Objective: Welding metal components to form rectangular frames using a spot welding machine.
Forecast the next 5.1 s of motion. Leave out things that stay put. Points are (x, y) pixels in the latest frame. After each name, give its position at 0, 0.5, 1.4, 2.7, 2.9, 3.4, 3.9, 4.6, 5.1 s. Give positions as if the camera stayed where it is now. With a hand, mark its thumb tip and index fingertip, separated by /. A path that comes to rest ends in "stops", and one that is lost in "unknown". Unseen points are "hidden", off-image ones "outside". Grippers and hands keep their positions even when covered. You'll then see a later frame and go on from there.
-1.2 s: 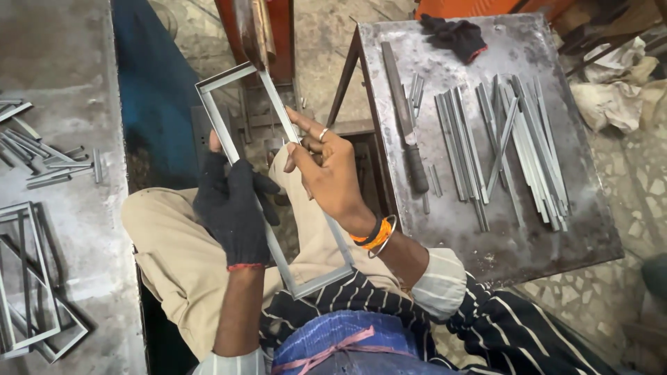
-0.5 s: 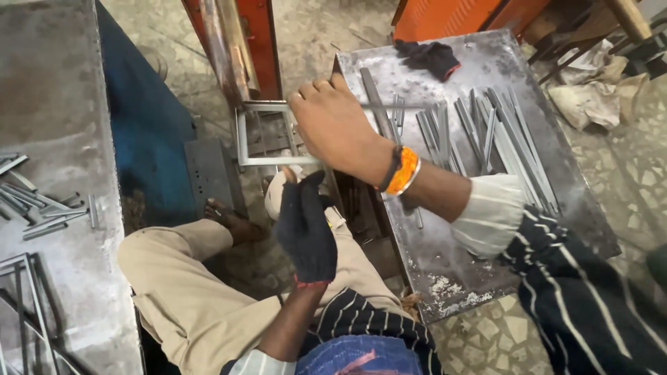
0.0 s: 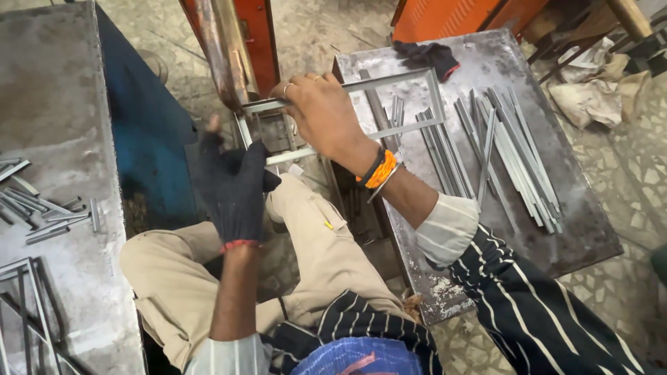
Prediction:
rectangular metal frame: (340, 118) (337, 120) (336, 118) (273, 189) (246, 206) (200, 210) (168, 213) (161, 217) (145, 191)
left hand: (258, 145)/(218, 120) (245, 129)/(229, 112) (245, 131)/(230, 113) (228, 156)/(251, 147) (221, 150)/(246, 142) (178, 144)/(205, 140) (155, 155)/(188, 169) (151, 151)/(187, 174) (135, 145)/(165, 162)
right hand: (285, 111)/(277, 96) (279, 114)/(266, 99) (276, 114)/(264, 99) (222, 171)/(202, 158) (205, 201)/(184, 182) (302, 164)/(309, 125) (278, 170)/(280, 132) (279, 160)/(275, 137) (252, 134)/(249, 114)

